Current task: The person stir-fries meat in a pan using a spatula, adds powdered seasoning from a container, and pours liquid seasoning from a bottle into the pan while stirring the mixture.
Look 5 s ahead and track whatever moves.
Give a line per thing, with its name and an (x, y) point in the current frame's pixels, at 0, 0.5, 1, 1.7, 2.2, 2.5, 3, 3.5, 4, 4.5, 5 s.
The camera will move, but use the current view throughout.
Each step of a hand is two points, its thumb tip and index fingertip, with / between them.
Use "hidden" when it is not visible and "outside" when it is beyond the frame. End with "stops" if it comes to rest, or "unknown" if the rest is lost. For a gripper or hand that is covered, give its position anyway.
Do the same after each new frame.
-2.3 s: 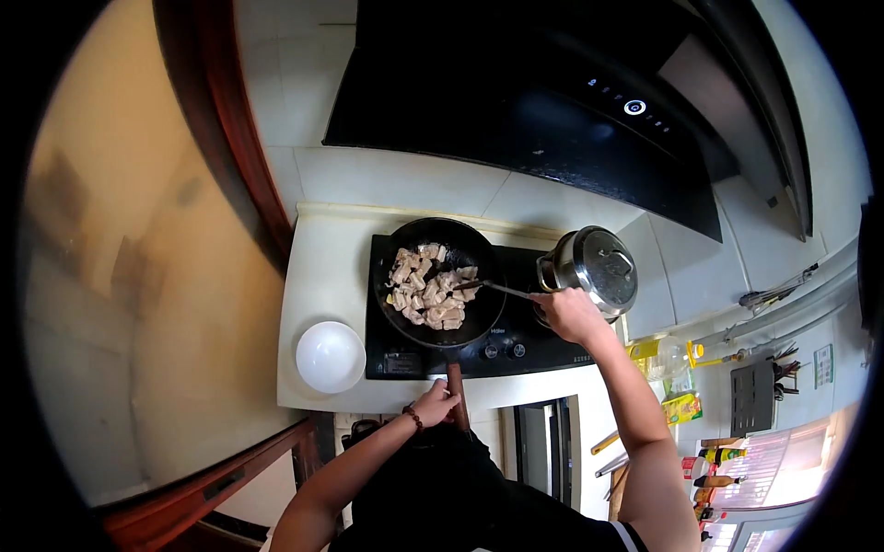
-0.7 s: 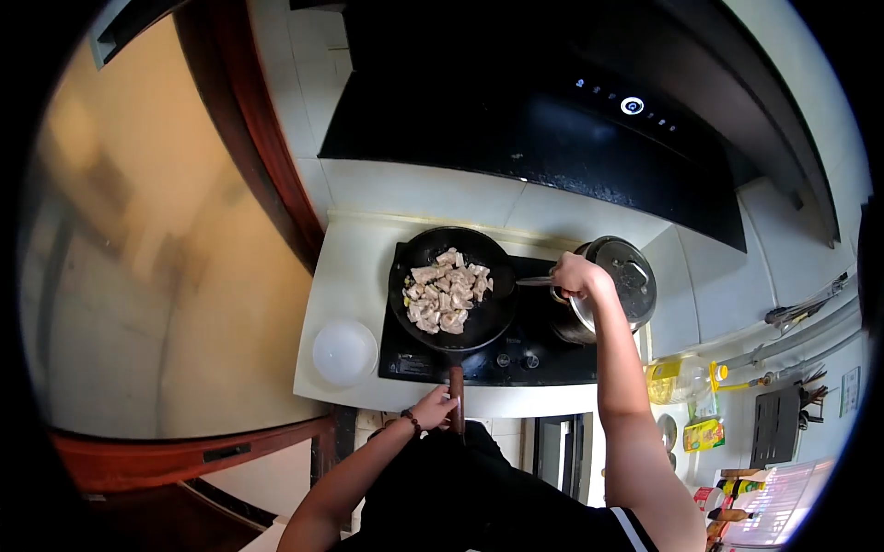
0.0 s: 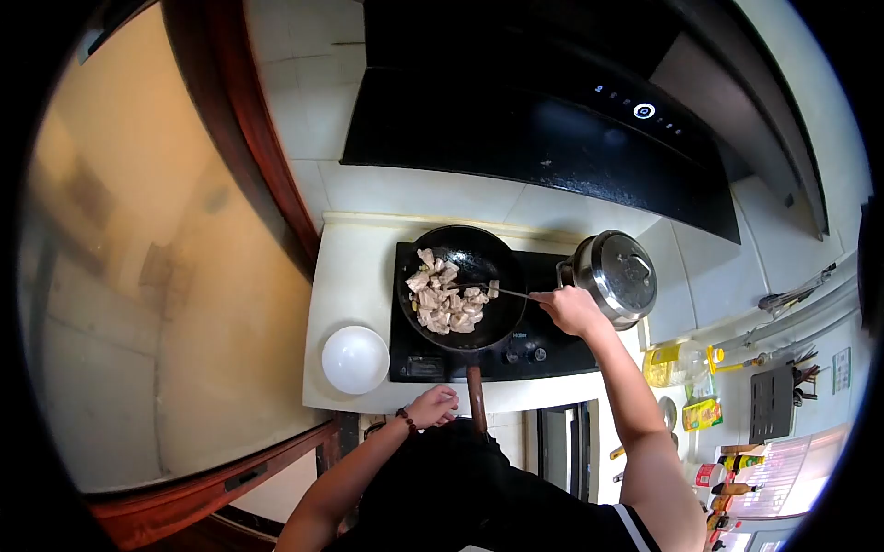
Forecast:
metal spatula: (508, 293) (491, 312) (495, 253) (519, 309) (513, 337) (509, 309) (525, 283) (513, 285) (512, 284) (524, 325) (486, 273)
left hand: (456, 397)/(453, 394) (476, 397)/(469, 392) (477, 400)/(469, 393) (474, 400)/(469, 395) (472, 402)/(469, 396) (476, 400)/(471, 394) (478, 396)/(471, 391) (477, 394)/(471, 390) (471, 394)/(468, 389) (477, 395)/(472, 391) (481, 399)/(473, 395)
right hand: (544, 303)/(534, 296) (530, 316)/(527, 310) (520, 259)/(520, 259) (558, 338)/(546, 318) (550, 358)/(541, 349) (534, 329)/(532, 323) (551, 276)/(551, 280) (549, 291)/(536, 284) (542, 294)/(533, 291) (558, 333)/(552, 329) (515, 289)/(511, 283)

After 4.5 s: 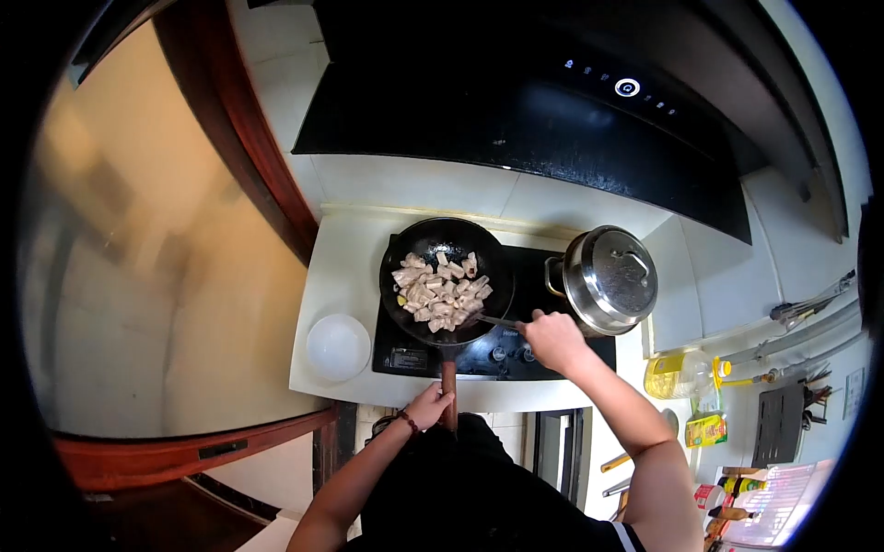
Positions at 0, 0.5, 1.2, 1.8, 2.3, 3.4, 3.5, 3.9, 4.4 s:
metal spatula: (497, 322) (458, 264) (500, 309) (517, 289) (476, 275) (481, 315) (480, 302) (444, 283) (501, 321)
right hand: (534, 333)/(528, 328) (486, 282)/(483, 276) (544, 324)/(528, 311) (551, 293)/(550, 291) (506, 273)/(505, 276) (527, 335)/(508, 317) (521, 320)/(505, 303) (477, 300)/(454, 280) (549, 333)/(530, 320)

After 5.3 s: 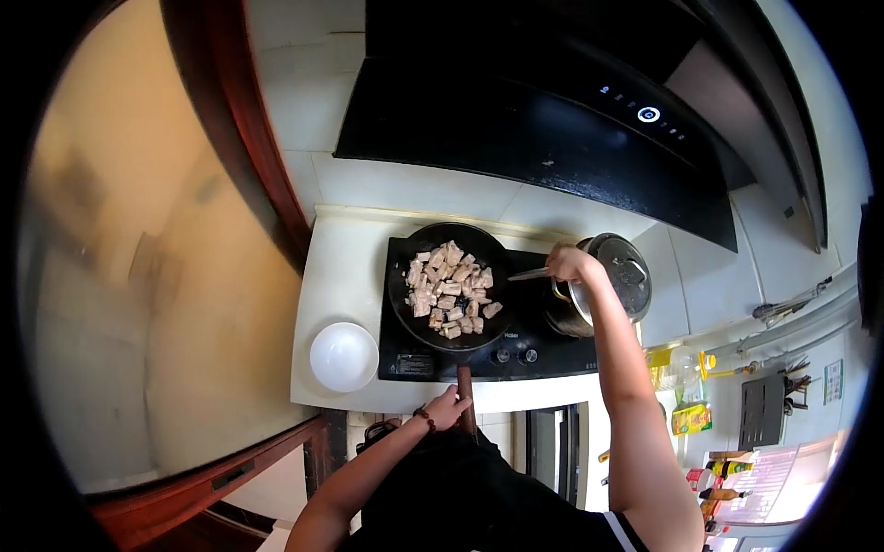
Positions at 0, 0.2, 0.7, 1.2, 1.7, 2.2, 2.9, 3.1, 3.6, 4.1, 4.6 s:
metal spatula: (526, 275) (496, 273) (500, 247) (522, 314) (513, 307) (508, 341) (636, 511) (634, 522) (618, 522) (620, 515) (628, 538)
brown glass bottle with pour spout: (721, 494) (721, 494) (721, 494) (721, 494) (721, 494) (721, 494) (721, 494) (721, 494) (721, 494) (724, 493) (748, 496)
left hand: (471, 398)/(460, 393) (471, 398)/(461, 395) (468, 399)/(459, 392) (470, 397)/(460, 394) (466, 401)/(461, 398) (462, 401)/(465, 401) (572, 494)/(570, 493) (617, 504)/(614, 503) (674, 519)/(672, 517) (719, 504)/(729, 483) (743, 507)/(751, 494)
right hand: (552, 266)/(552, 266) (525, 270)/(524, 272) (523, 254)/(517, 250) (577, 326)/(557, 314) (545, 329)/(534, 314) (538, 389)/(535, 367) (614, 538)/(625, 534) (615, 547)/(626, 542) (602, 543)/(612, 536) (604, 539)/(605, 538) outside

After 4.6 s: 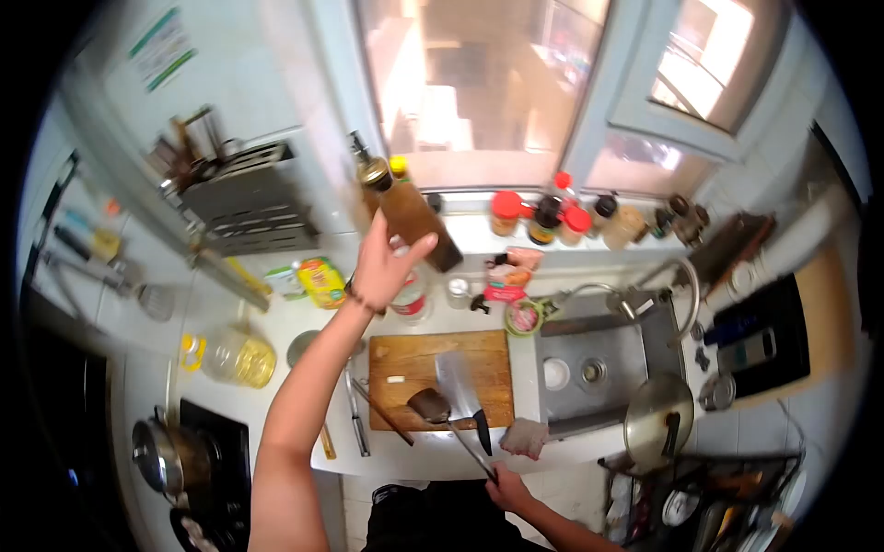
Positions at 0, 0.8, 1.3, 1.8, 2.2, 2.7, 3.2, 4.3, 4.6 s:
metal spatula: (461, 440) outside outside (181, 546) (178, 545) outside stops
brown glass bottle with pour spout: (412, 218) outside outside outside outside outside outside outside outside
right hand: (484, 481)/(488, 466) outside outside (193, 550)/(191, 547) (190, 548)/(188, 548) outside stops

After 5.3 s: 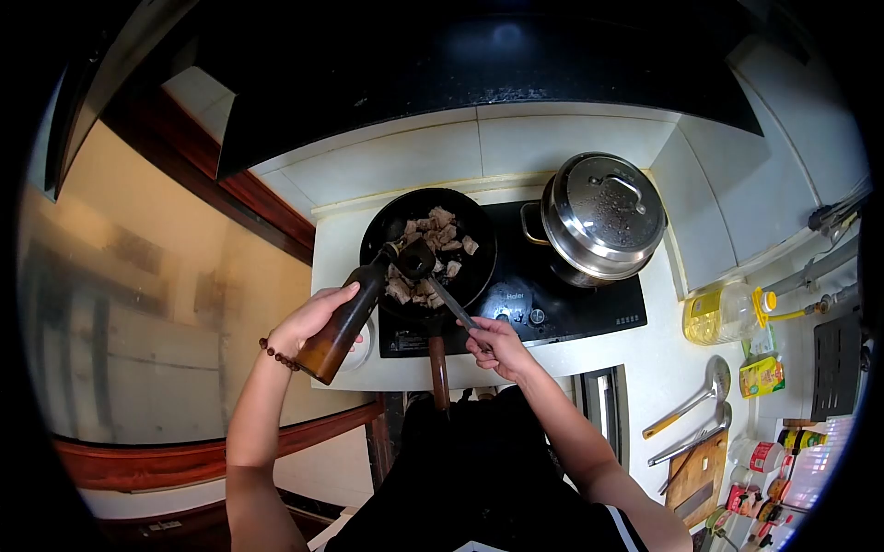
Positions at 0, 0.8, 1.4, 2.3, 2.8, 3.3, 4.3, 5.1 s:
brown glass bottle with pour spout: (344, 320) (338, 316) (341, 316) (336, 314) (333, 320) (328, 317) (325, 318) (327, 304)

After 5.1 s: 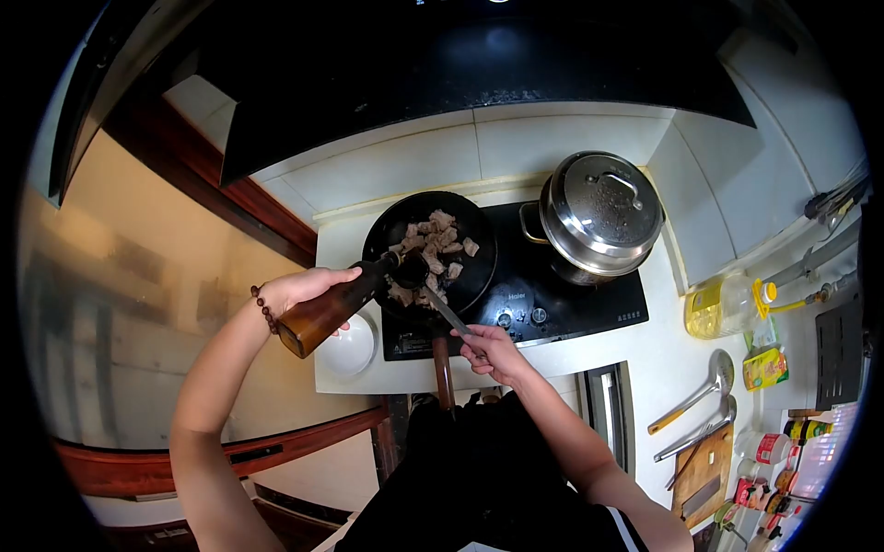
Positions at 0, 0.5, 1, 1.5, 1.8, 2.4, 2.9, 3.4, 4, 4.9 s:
brown glass bottle with pour spout: (331, 306) (328, 305) (325, 304) (326, 301) (325, 303) (323, 298) (320, 295) stops
left hand: (360, 268)/(360, 294) (357, 266)/(356, 294) (356, 265)/(352, 292) (357, 262)/(352, 292) (357, 263)/(352, 293) (357, 258)/(350, 291) (357, 258)/(346, 290) (352, 251)/(342, 288) stops

